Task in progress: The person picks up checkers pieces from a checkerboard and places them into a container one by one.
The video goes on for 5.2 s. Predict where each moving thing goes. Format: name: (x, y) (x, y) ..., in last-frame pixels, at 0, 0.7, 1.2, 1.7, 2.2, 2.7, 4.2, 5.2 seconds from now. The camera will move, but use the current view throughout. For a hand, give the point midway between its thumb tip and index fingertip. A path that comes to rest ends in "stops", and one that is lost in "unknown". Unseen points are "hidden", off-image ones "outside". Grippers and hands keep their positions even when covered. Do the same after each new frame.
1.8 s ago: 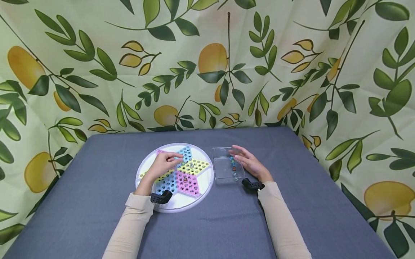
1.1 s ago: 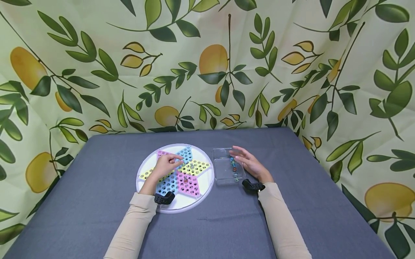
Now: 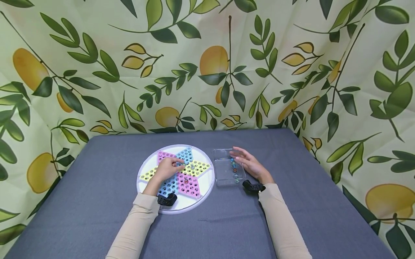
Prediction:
yellow glass marble: (184, 164) (183, 164) (184, 164) (186, 162) (189, 161) (195, 164) (210, 168) (217, 172)
left hand: (185, 166) (185, 165) (186, 164) (187, 163) (191, 163) (198, 166) (213, 170) (220, 174)

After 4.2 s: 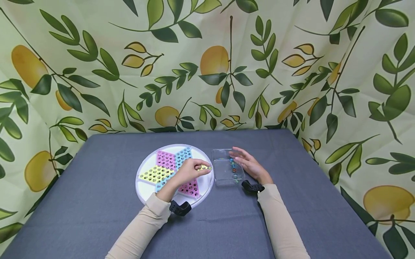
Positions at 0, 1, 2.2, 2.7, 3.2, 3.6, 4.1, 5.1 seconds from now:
yellow glass marble: (209, 168) (217, 172) (236, 182) stops
left hand: (212, 170) (220, 174) (213, 175) (204, 173) (199, 176) (194, 176) (190, 176) (187, 182)

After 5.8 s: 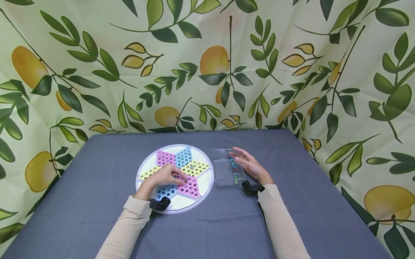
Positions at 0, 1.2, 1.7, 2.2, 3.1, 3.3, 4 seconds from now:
red glass marble: (185, 181) (188, 178) (191, 173) (195, 171) (203, 171) (205, 171) (211, 172)
left hand: (186, 184) (189, 180) (192, 176) (196, 174) (205, 174) (206, 174) (213, 174)

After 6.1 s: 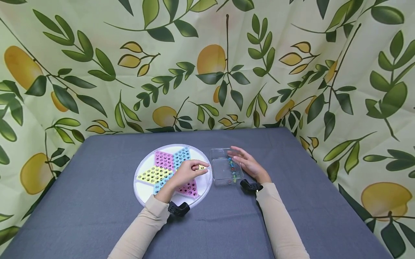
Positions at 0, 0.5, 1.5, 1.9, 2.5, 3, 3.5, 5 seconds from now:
left hand: (210, 170) (202, 165) (195, 165) (194, 166) (192, 167) (192, 168) (192, 168) (199, 166)

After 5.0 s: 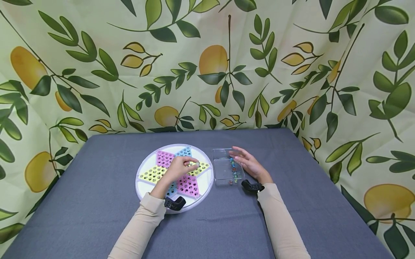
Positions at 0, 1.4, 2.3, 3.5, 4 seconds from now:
clear whitish glass marble: (197, 165) (210, 168) (216, 170) (219, 172) (219, 173)
left hand: (200, 166) (213, 170) (219, 172) (221, 174) (222, 175)

